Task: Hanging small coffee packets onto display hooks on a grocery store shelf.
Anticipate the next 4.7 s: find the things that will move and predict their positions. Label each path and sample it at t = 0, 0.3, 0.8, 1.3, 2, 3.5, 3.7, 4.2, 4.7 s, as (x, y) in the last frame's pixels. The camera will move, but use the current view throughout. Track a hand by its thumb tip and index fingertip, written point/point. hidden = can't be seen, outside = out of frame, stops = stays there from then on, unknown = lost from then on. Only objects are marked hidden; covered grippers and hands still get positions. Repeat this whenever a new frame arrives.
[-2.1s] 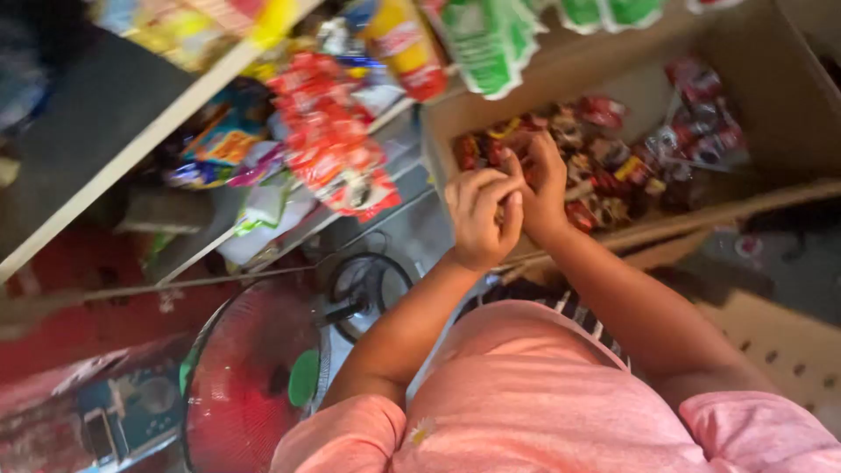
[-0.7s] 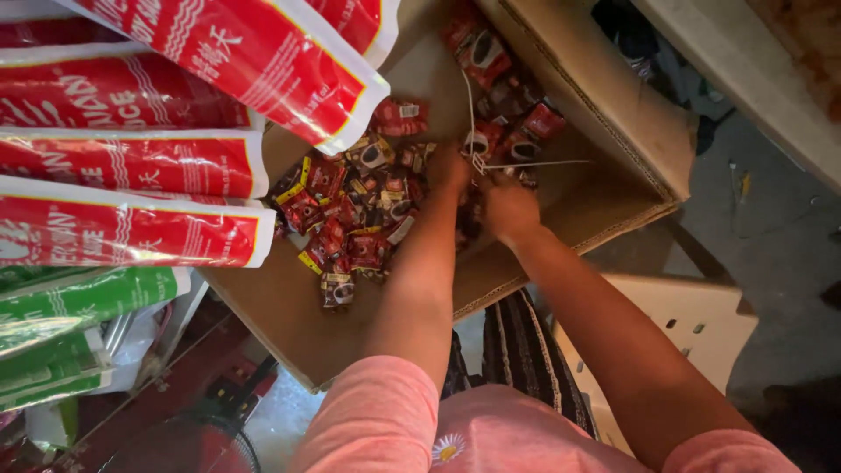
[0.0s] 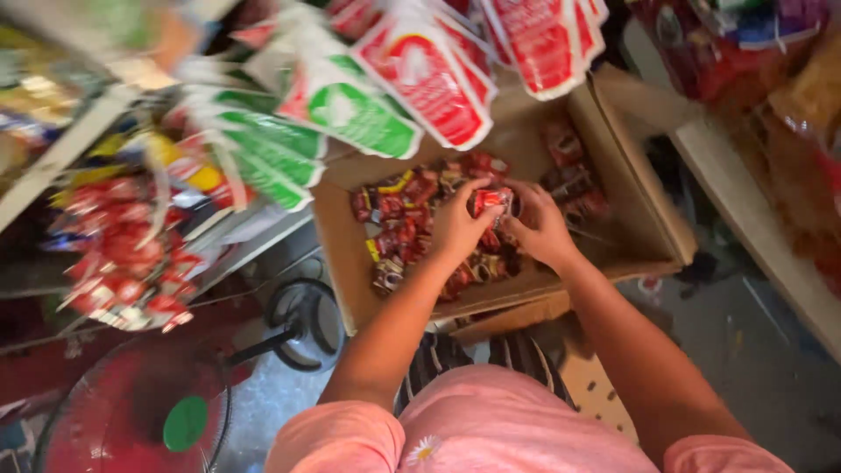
red coffee packet: (491, 202) (407, 293) outside outside outside outside outside outside outside
left hand: (498, 207)/(485, 180) (415, 231)/(416, 214) (190, 392)/(193, 371) outside outside outside outside outside outside
right hand: (505, 224)/(504, 181) (437, 252)/(438, 223) (244, 388)/(217, 341) outside outside outside outside outside outside

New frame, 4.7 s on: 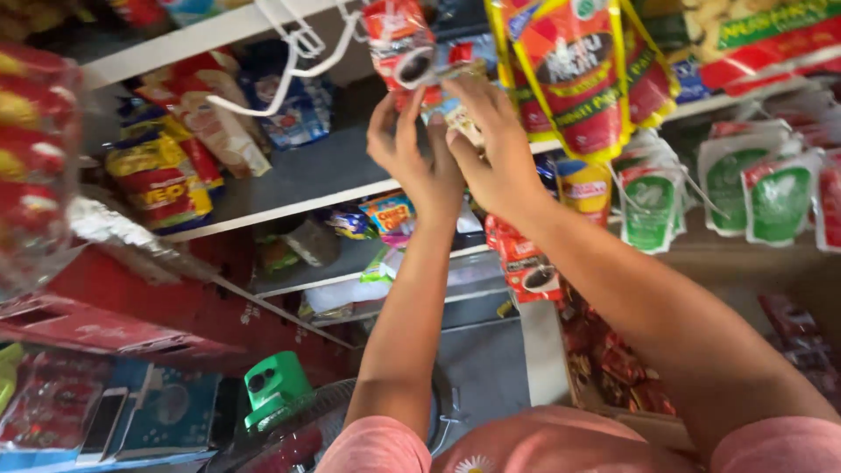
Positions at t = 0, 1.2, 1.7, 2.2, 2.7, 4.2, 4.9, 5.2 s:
red coffee packet: hidden (774, 338) (732, 361) (755, 328) (788, 265) (374, 43) (387, 43) (386, 33)
left hand: (436, 121)/(420, 88) (732, 357)/(725, 350) (712, 369)/(704, 357) (745, 331)/(725, 322) (762, 264)/(748, 241) (335, 16)/(333, 6) (386, 53)/(363, 39) (395, 56)/(365, 25)
right hand: (457, 136)/(448, 83) (763, 365)/(768, 350) (746, 381)/(742, 370) (775, 351)/(782, 350) (796, 265)/(784, 263) outside (404, 2)/outside (422, 41)/(420, 24)

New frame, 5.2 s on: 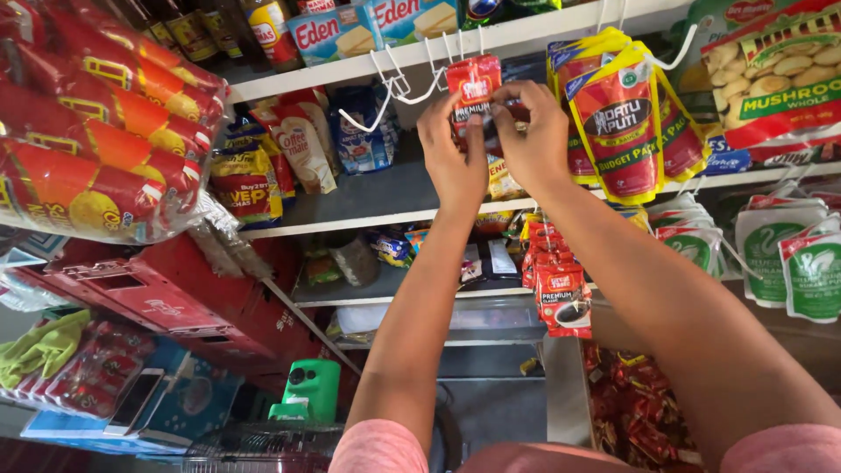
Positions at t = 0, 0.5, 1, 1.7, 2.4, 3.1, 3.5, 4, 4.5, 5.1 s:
red coffee packet: (474, 100) (471, 99) (545, 101) stops
red coffee packet: (821, 379) (821, 379) (821, 379) (821, 379) (821, 379) (821, 389) outside outside outside (593, 172)
left hand: (476, 118)/(456, 92) (472, 140)/(456, 108) (655, 244)/(658, 229) outside (757, 404)/(748, 406) (761, 415)/(754, 414) outside/(820, 386) outside (725, 309)/(713, 300) (561, 141)/(546, 128)
right hand: (499, 108)/(500, 95) (497, 152)/(499, 101) (679, 242)/(675, 235) outside (815, 447)/(814, 466) (820, 445)/(831, 448) outside outside (738, 303)/(770, 297) (581, 131)/(609, 116)

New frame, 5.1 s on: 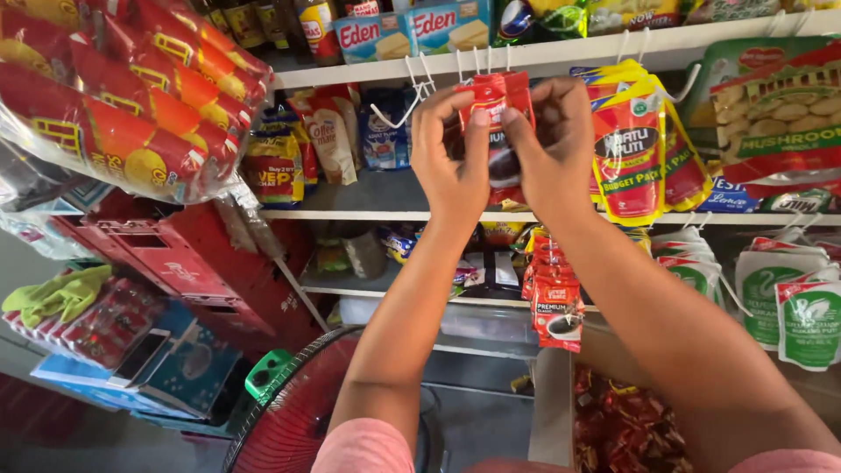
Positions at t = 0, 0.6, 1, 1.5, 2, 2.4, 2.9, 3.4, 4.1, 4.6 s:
red coffee packet: (494, 137) (485, 134) (488, 130) (491, 137) (496, 118) (506, 113) stops
brown coffee packet: (802, 467) (802, 467) (802, 467) (802, 467) (802, 467) (802, 467) (802, 467) (802, 467) outside outside
left hand: (481, 112)/(469, 99) (473, 105)/(466, 86) (472, 105)/(471, 92) (477, 116)/(472, 98) (495, 133)/(481, 100) (573, 247)/(575, 225) outside outside outside outside/(763, 470)
right hand: (510, 111)/(533, 99) (503, 108)/(522, 89) (505, 118)/(526, 65) (506, 107)/(533, 77) (520, 138)/(519, 104) (590, 238)/(598, 214) (820, 437)/(836, 425) outside outside outside

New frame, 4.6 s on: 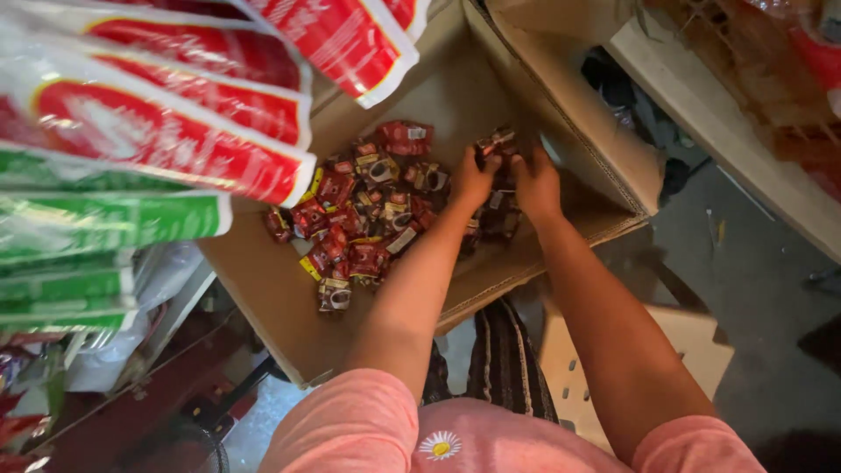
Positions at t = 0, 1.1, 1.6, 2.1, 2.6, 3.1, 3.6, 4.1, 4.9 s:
brown coffee packet: (498, 148) outside hidden hidden hidden hidden hidden hidden hidden
left hand: (499, 156)/(477, 143) outside unknown
right hand: (517, 157)/(529, 140) (50, 465)/(41, 451) unknown

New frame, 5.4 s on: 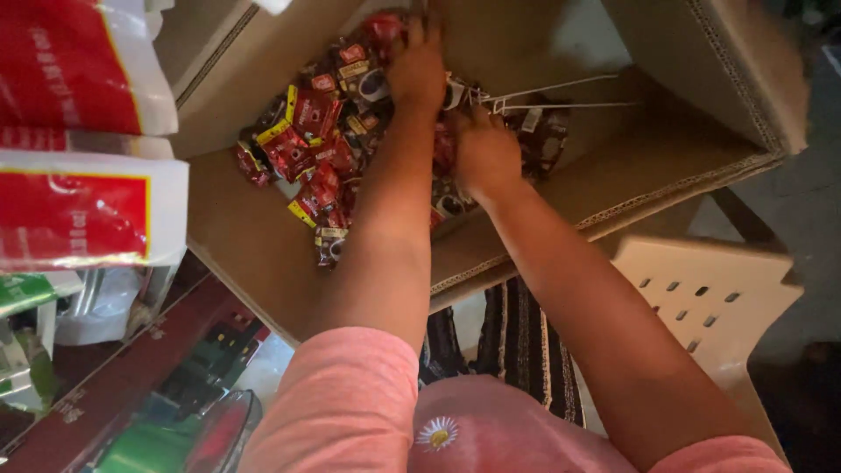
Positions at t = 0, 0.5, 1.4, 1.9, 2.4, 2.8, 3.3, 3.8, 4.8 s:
red coffee packet: (390, 32) (435, 77) outside hidden hidden hidden hidden hidden hidden
left hand: (427, 57)/(433, 15) (441, 126)/(442, 110) outside unknown
right hand: (455, 151)/(451, 114) (505, 81)/(492, 109) outside unknown

